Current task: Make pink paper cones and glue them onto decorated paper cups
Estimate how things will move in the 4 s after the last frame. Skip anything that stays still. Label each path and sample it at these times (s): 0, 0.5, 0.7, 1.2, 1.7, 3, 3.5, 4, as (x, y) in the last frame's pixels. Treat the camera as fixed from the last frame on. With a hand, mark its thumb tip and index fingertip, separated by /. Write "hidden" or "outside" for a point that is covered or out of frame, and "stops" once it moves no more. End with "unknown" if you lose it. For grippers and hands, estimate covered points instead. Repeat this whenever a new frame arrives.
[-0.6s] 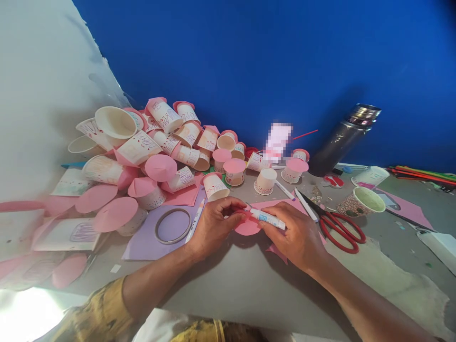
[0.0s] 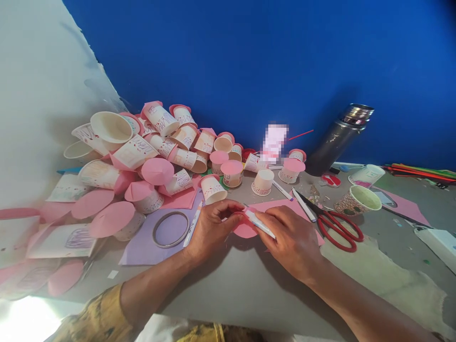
pink paper circle cone: (244, 226) (244, 227) (243, 229) (245, 230) (245, 230) (249, 235) (249, 240) (249, 222)
white and blue glue tube: (259, 223) (258, 225) (259, 228) (256, 225) (257, 225) (280, 210) stops
left hand: (245, 215)/(245, 212) (247, 216)/(251, 211) (249, 218)/(252, 214) (249, 218)/(250, 214) (249, 221)/(251, 224) (251, 228)/(251, 214) (252, 231)/(255, 224) (242, 220)/(241, 212)
right hand: (260, 221)/(252, 214) (256, 221)/(253, 217) (256, 223)/(256, 222) (258, 222)/(253, 215) (259, 222)/(253, 217) (253, 225)/(264, 236) (255, 226)/(263, 239) (264, 218)/(261, 222)

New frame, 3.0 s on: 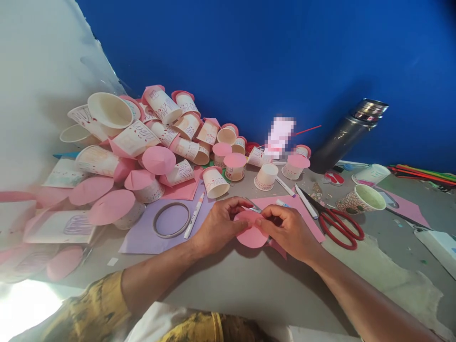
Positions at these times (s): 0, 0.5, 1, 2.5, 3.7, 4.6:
pink paper circle cone: (252, 229) (252, 233) (253, 216) (256, 208) (255, 213) (260, 208)
left hand: (255, 222)/(254, 208) (255, 225)/(258, 218) (246, 213)/(245, 205) (256, 214)/(258, 213) (252, 208)/(249, 216) (257, 214)/(250, 221)
right hand: (256, 219)/(267, 230) (258, 220)/(265, 233) (268, 212)/(265, 216) (266, 211)/(267, 222) (258, 225)/(259, 227) (257, 222)/(257, 228)

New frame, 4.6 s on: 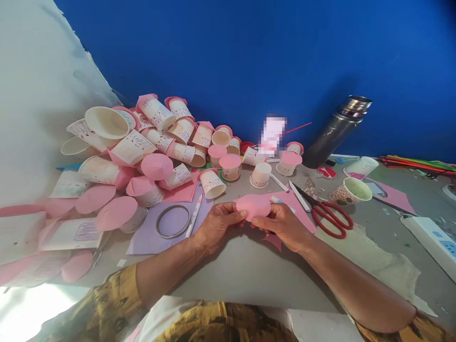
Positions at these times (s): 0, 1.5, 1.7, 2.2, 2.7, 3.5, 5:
pink paper circle cone: (253, 206) (255, 203) (253, 206) (242, 223) (245, 227) (241, 221) (223, 222)
small black-handled scissors: (260, 216) (260, 216) (260, 216) (260, 216) (260, 216) (265, 217) (242, 216)
left hand: (250, 213)/(245, 219) (245, 209)/(251, 212) (240, 213)/(237, 184) (243, 212)/(240, 218) (252, 220)/(251, 225) (250, 216)/(246, 218) (233, 208)/(233, 214)
right hand: (250, 220)/(252, 225) (253, 217)/(253, 220) (255, 218)/(256, 224) (257, 208)/(263, 221) (254, 215)/(263, 229) (273, 215)/(275, 218) (261, 232)/(248, 233)

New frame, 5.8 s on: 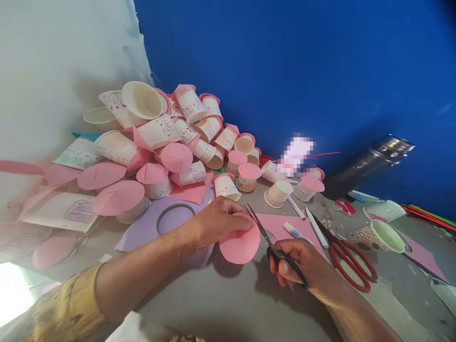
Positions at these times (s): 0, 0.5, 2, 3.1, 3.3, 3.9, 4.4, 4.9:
pink paper circle cone: (239, 239) (238, 240) (255, 249) (249, 244) (248, 244) stops
small black-handled scissors: (271, 246) (271, 248) (287, 229) (277, 249) (277, 251) (277, 255) stops
left hand: (253, 225)/(247, 233) (254, 227)/(248, 234) (259, 232)/(254, 234) (255, 234)/(257, 238) (254, 236)/(258, 239) stops
right hand: (277, 266)/(277, 276) (267, 268)/(277, 279) (269, 250)/(277, 255) (277, 270)/(286, 280) (272, 271)/(289, 279) (272, 281)/(287, 283) (271, 278)/(291, 281) (270, 280)/(294, 280)

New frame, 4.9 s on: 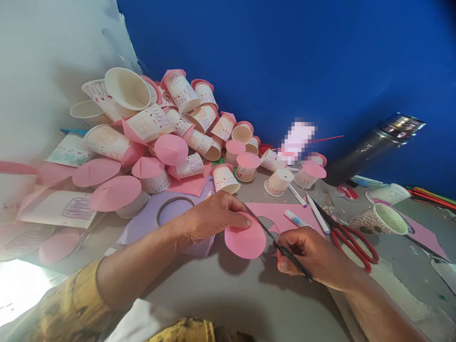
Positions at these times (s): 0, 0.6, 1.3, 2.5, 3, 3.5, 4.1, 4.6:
pink paper circle cone: (245, 236) (245, 235) (252, 244) (255, 224) (253, 223) (259, 225) (260, 231) (262, 239)
small black-handled scissors: (276, 243) (276, 244) (285, 241) (292, 226) (285, 228) (286, 229) (298, 239) (298, 239)
left hand: (254, 227)/(257, 231) (254, 227)/(258, 230) (270, 232)/(266, 231) (262, 212)/(253, 216) (250, 217)/(257, 212) (249, 216)/(262, 212) (250, 221)/(252, 229) (257, 223)/(265, 227)
right hand: (271, 266)/(295, 265) (270, 267)/(292, 265) (264, 250)/(284, 254) (277, 227)/(277, 236) (282, 237)/(280, 239) (278, 230)/(277, 236) (274, 226)/(275, 237) (276, 226)/(276, 242)

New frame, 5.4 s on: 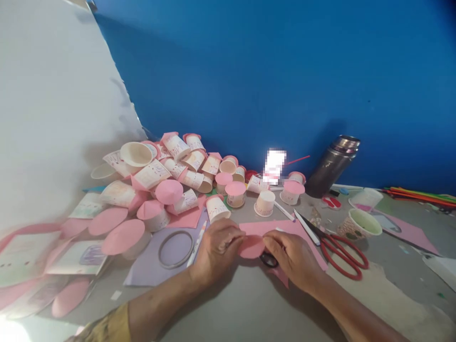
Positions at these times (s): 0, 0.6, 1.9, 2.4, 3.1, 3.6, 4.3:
pink paper circle cone: (252, 246) (257, 234) (266, 272) (266, 290) (266, 290) (264, 288) (263, 288)
small black-handled scissors: (266, 256) (266, 256) (266, 256) (268, 250) (276, 238) (278, 234) (278, 234)
decorated white paper cup: (264, 203) (264, 203) (268, 203) (253, 211) (246, 242) (250, 242) (250, 242)
left hand: (244, 237)/(248, 241) (245, 251)/(256, 222) (275, 210)/(267, 194) (251, 213)/(251, 193) (245, 244)/(248, 223) (252, 247)/(255, 226) (256, 251)/(255, 224)
right hand: (266, 237)/(266, 253) (268, 233)/(274, 243) (273, 260)/(283, 272) (274, 260)/(286, 278) (283, 244)/(288, 249) (268, 288)/(270, 276) (270, 321)/(253, 276)

